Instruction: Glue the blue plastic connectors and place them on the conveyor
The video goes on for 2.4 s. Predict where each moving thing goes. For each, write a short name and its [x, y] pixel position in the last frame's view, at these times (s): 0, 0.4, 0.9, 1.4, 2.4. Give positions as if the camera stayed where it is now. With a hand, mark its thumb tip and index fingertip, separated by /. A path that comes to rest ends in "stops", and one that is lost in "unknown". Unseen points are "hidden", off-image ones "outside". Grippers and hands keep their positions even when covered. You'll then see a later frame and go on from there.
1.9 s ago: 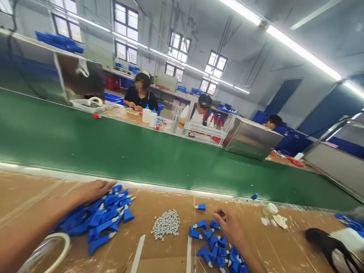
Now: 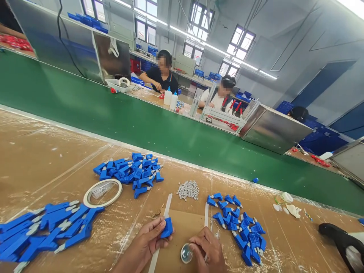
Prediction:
blue plastic connector with white tip: [167, 227] [168, 231] [181, 247] [182, 253] [180, 255]
thin wooden glue stick: hidden [191, 246] [200, 244] [195, 244] [201, 244]
left hand: [168, 222]/[170, 228] [169, 226]/[171, 230] [183, 238]/[188, 251] [183, 242]/[187, 258] [181, 245]/[187, 258]
right hand: [191, 242]/[186, 248] [194, 239]/[191, 248] [210, 233]/[203, 240] [204, 243]/[197, 242] [211, 237]/[203, 241]

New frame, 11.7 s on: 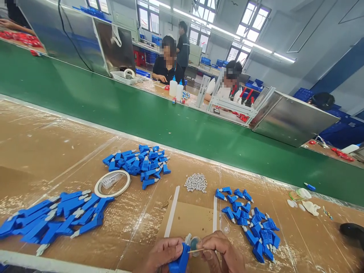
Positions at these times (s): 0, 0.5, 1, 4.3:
blue plastic connector with white tip: [182, 258] [183, 257] [179, 252] [186, 239]
thin wooden glue stick: hidden [195, 248] [205, 240] hidden
left hand: [183, 243]/[184, 258] [185, 241]/[186, 258] [181, 238]/[187, 252] [183, 231]/[190, 241]

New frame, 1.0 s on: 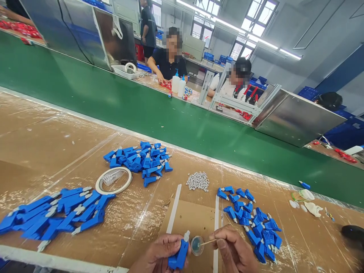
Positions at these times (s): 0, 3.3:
blue plastic connector with white tip: [181, 253] [189, 240]
left hand: [183, 239]/[189, 252] [186, 233]/[192, 241]
right hand: [216, 240]/[209, 240] [195, 235]/[194, 239]

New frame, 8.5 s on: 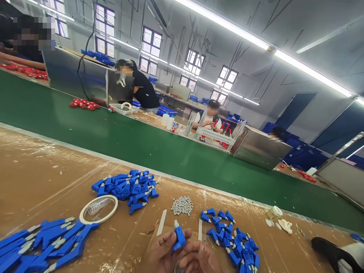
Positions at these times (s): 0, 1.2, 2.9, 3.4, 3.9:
blue plastic connector with white tip: [179, 237] [162, 244] [174, 271] outside outside
left hand: [175, 234]/[182, 235] [165, 242]/[162, 238] [175, 254]/outside [176, 259]/outside [173, 259]/outside

